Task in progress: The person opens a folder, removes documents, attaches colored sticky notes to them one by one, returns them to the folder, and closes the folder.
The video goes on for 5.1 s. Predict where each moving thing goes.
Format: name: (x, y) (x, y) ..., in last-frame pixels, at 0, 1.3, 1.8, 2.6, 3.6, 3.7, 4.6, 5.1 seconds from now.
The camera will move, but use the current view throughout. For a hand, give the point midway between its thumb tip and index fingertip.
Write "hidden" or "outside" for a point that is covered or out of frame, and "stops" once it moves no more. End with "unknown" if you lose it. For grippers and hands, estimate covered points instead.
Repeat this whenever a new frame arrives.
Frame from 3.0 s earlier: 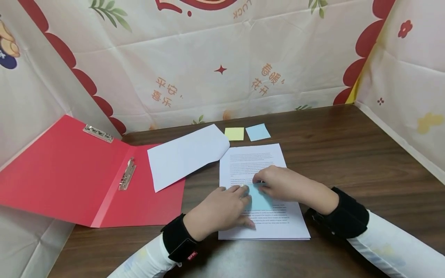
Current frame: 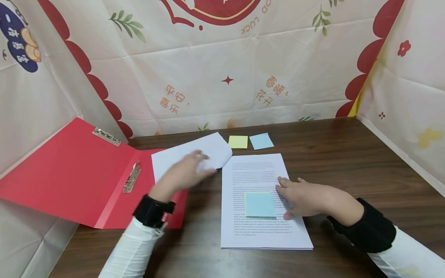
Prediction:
red clip folder: (108, 179) (108, 179) (108, 179) (108, 179) (108, 179) (108, 179) (110, 180) (121, 201)
stapled printed documents: (261, 198) (261, 199) (263, 198) (263, 201) (255, 150) (255, 148) (277, 132) (279, 132)
left hand: (218, 167) (233, 185) (241, 175) (230, 170) (221, 144) (220, 144) (161, 174) (176, 195)
right hand: (286, 205) (286, 203) (303, 171) (293, 197) (291, 146) (291, 146) (312, 132) (315, 130)

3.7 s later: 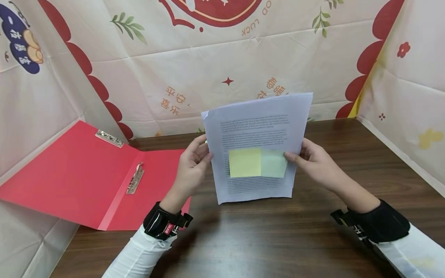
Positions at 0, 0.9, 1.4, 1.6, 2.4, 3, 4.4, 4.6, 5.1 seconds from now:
red clip folder: (111, 181) (111, 181) (122, 201) (143, 209) (226, 220) (226, 216) stops
stapled printed documents: (256, 149) (277, 133) (280, 132) (282, 133) (287, 172) (283, 190) (278, 204) stops
left hand: (221, 144) (161, 175) (176, 195) (192, 201) (237, 189) (229, 198) (222, 185) (194, 180) (159, 189)
right hand: (292, 147) (312, 133) (315, 131) (317, 129) (312, 153) (302, 172) (308, 188) stops

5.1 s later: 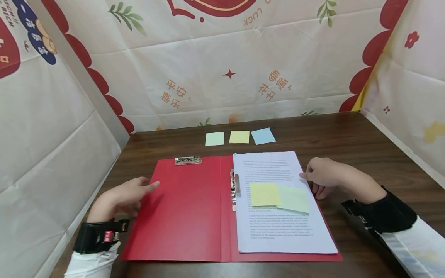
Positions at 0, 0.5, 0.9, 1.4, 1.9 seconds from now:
red clip folder: (227, 208) (222, 207) (232, 209) (254, 207) (253, 209)
left hand: (161, 182) (161, 148) (231, 161) (256, 194) (257, 203)
right hand: (310, 182) (310, 182) (299, 183) (302, 177) (299, 184)

